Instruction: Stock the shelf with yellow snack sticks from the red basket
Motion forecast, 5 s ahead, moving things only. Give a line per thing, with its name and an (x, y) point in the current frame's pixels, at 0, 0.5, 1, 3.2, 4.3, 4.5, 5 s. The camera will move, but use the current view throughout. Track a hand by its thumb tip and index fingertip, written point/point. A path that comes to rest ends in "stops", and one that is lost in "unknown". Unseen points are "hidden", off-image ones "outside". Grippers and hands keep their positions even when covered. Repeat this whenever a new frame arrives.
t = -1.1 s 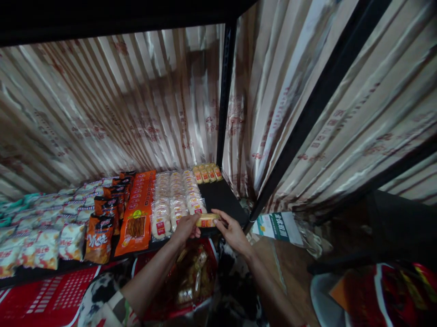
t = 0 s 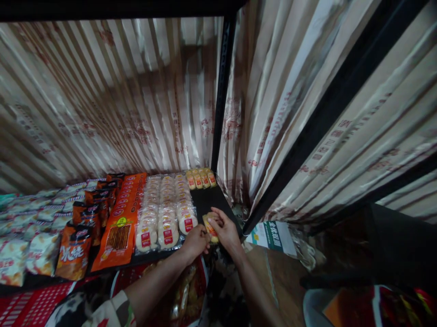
yellow wrapped snack stick: (210, 228) (213, 218) (214, 211) (194, 187) (192, 184) stops
left hand: (209, 234)/(209, 235) (210, 225)/(211, 225) (215, 219)/(217, 221) (199, 198)/(199, 193) (196, 196)/(198, 190) stops
right hand: (209, 218)/(210, 209) (217, 224)/(216, 216) (216, 222)/(217, 208) (195, 196)/(198, 191) stops

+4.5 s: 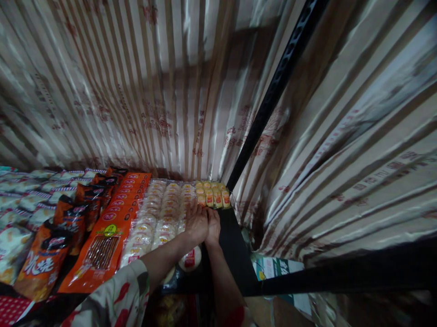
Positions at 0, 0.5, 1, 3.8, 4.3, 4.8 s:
left hand: (206, 221)/(209, 211) (205, 222)/(206, 212) (188, 254)/(186, 231) unknown
right hand: (205, 216)/(203, 210) (206, 216)/(203, 209) (203, 225)/(201, 217) unknown

